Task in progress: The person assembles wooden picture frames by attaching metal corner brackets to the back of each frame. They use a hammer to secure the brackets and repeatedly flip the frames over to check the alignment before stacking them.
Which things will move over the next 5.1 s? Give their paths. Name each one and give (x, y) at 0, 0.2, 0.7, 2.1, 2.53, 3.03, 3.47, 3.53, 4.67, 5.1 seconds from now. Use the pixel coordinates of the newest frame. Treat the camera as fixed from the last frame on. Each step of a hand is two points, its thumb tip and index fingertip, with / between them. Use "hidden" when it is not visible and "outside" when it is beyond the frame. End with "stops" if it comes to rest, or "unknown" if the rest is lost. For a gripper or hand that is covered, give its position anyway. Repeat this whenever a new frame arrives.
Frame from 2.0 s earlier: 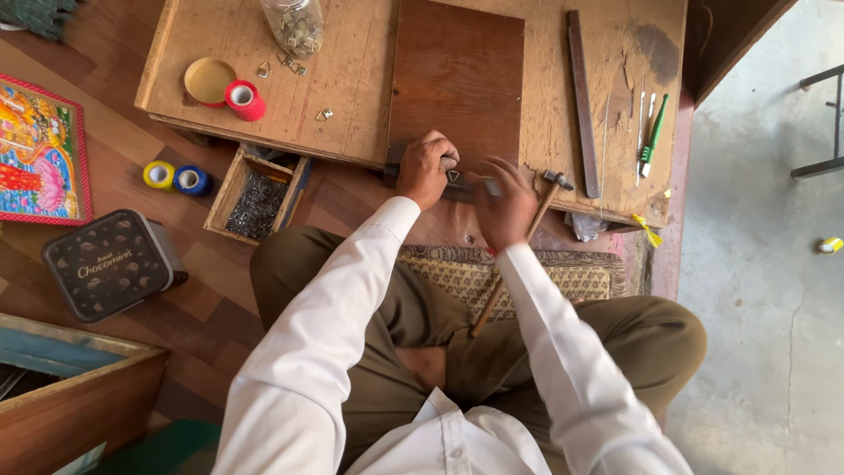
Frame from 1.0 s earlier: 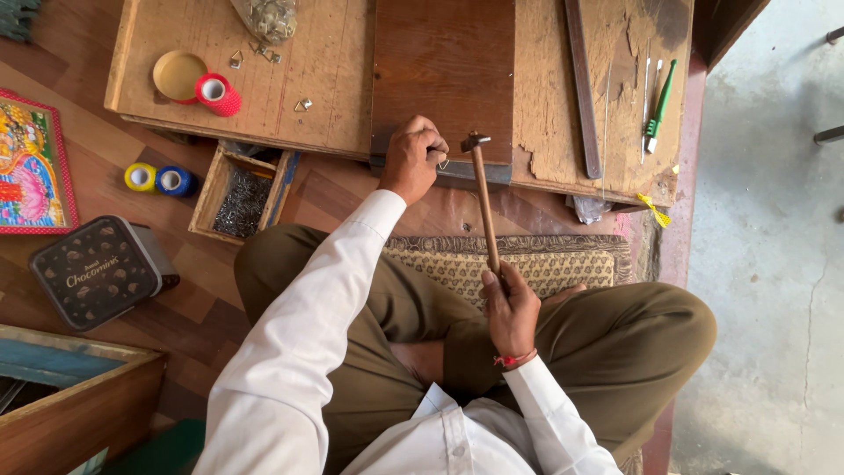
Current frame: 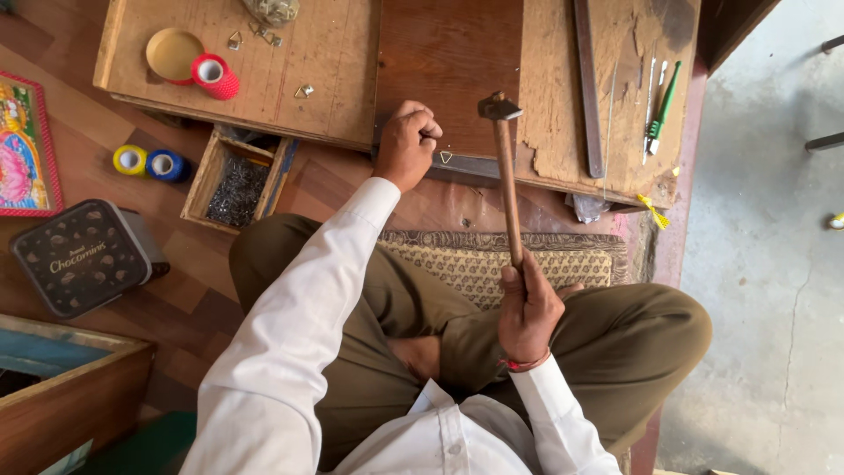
wooden-handled hammer: (509, 198) (483, 215) (510, 200) (531, 218) (525, 221) stops
framed red deity picture with dark brown back: (448, 74) (449, 73) (448, 77) (475, 40) (556, 63) (480, 19) outside outside hidden hidden
left hand: (431, 140)/(434, 136) (428, 137)/(429, 132) (429, 136)/(430, 128) (466, 87)/(477, 78) (395, 25)/(396, 29) (347, 94)/(360, 101) (404, 93)/(403, 110) (404, 93)/(403, 108) unknown
right hand: (508, 271)/(521, 251) (501, 264)/(509, 246) (497, 262)/(500, 250) (536, 237)/(546, 226) (617, 195)/(594, 173) (635, 97)/(621, 110) outside outside outside outside

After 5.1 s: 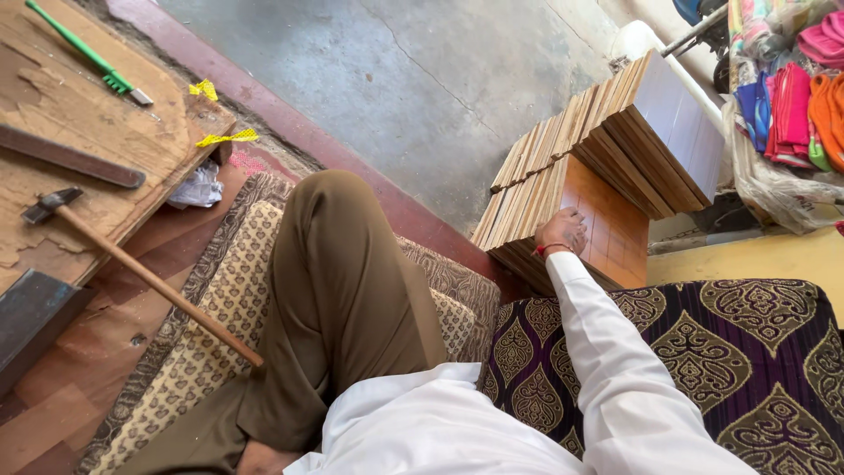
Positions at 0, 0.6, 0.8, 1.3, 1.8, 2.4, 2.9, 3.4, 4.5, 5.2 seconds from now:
framed red and blue deity picture with orange back: (604, 224) (545, 65) outside outside outside hidden outside outside hidden outside
right hand: (541, 221)/(575, 211) (600, 50)/(591, 33) outside outside outside outside outside unknown

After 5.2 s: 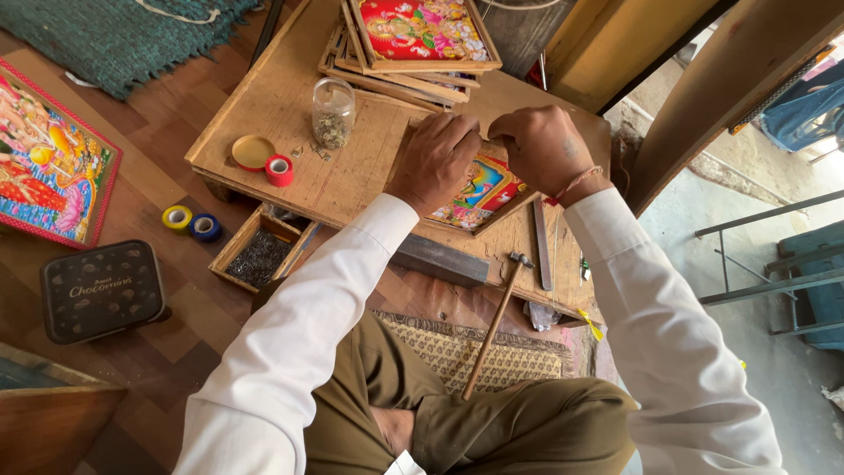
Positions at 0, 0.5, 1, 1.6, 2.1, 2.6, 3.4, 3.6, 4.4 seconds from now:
framed red and blue deity picture with orange back: (475, 185) (476, 181) (474, 181) (467, 178) (447, 200) stops
left hand: (467, 154)/(474, 140) (469, 144)/(476, 133) (471, 142)/(477, 130) (465, 120)/(482, 116) (425, 256)/(433, 254) (427, 260)/(430, 253) (419, 256)/(426, 257) (421, 256)/(426, 257) (385, 252)/(388, 241)
right hand: (507, 138)/(491, 134) (502, 129)/(490, 125) (505, 134)/(491, 129) (525, 148)/(521, 131) (467, 268)/(465, 260) (440, 271)/(433, 276) (443, 268)/(438, 268) (443, 268)/(437, 269) (470, 274)/(468, 275)

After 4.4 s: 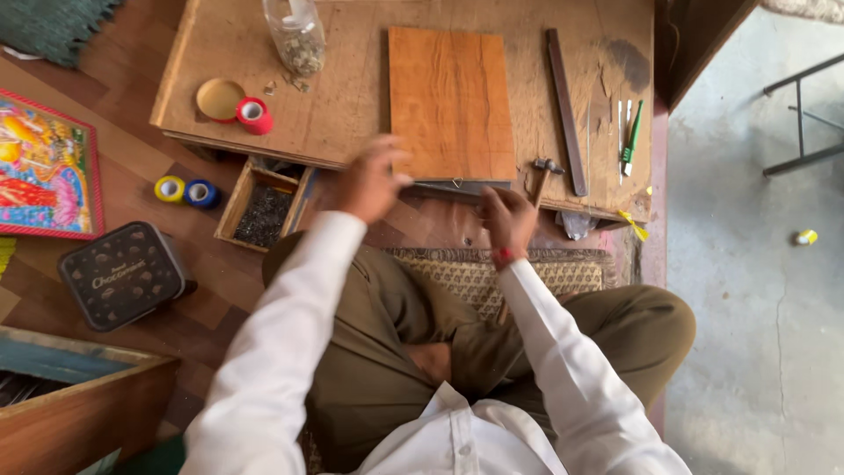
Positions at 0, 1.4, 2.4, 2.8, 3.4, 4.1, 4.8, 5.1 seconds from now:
wooden-handled hammer: (538, 195) (538, 195) (538, 195) (530, 222) (532, 237) (499, 232) (499, 222) (489, 224)
left hand: (393, 181)/(394, 168) (409, 132)/(407, 126) (410, 133)/(407, 130) (399, 140)/(399, 141) (445, 168)/(446, 168) (448, 174)/(449, 174) (444, 172)/(446, 170) (435, 167)/(437, 165)
right hand: (490, 190)/(488, 190) (459, 187)/(454, 189) (458, 184)/(455, 187) (510, 248)/(524, 238) (512, 270)/(512, 262) (497, 286)/(502, 278) (500, 281)/(503, 272) (509, 279)/(512, 266)

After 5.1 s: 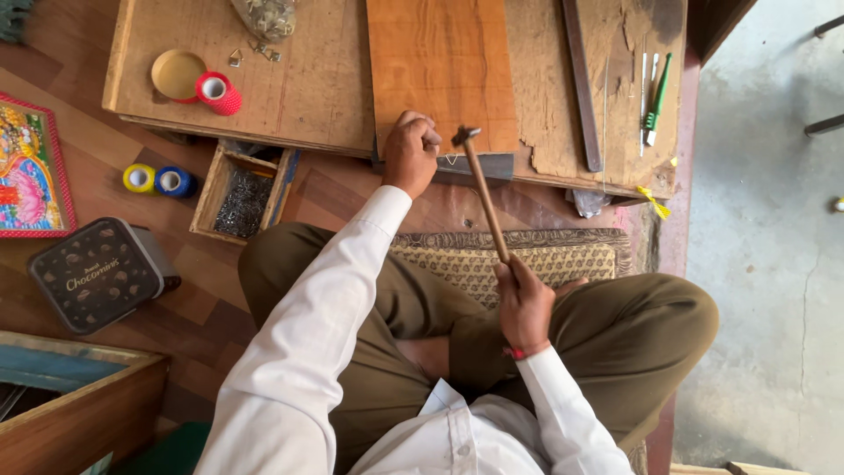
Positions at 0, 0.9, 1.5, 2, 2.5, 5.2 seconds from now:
wooden-handled hammer: (488, 211) (544, 214) (524, 230) stops
framed red and blue deity picture with orange back: (442, 73) (440, 65) outside (482, 61) outside hidden
left hand: (430, 140)/(432, 138) (444, 164)/(448, 156) outside (362, 73)/(363, 77) (398, 72)/(411, 86) (391, 147)/(389, 152)
right hand: (512, 268)/(516, 253) (535, 255)/(520, 251) (575, 199)/(580, 178) (648, 72)/(626, 88) outside outside

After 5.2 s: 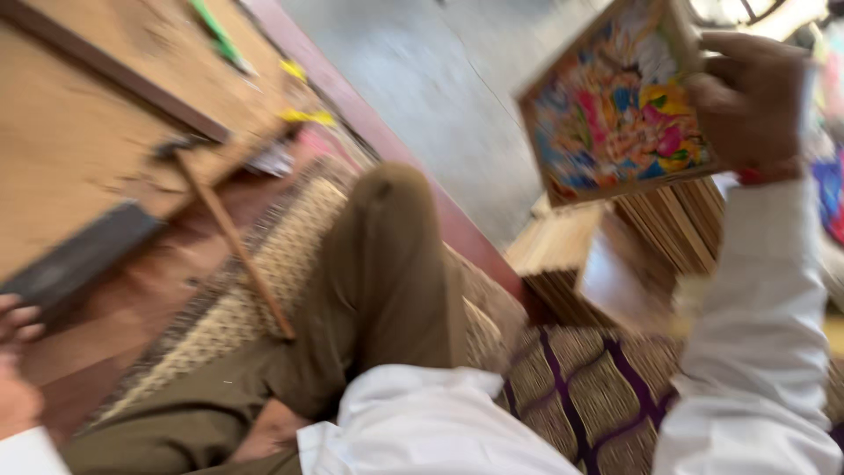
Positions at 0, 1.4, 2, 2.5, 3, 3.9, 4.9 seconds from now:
framed multicolored blue deity picture: (620, 108) outside outside outside outside outside outside
right hand: (687, 90)/(692, 64) outside outside outside outside outside outside

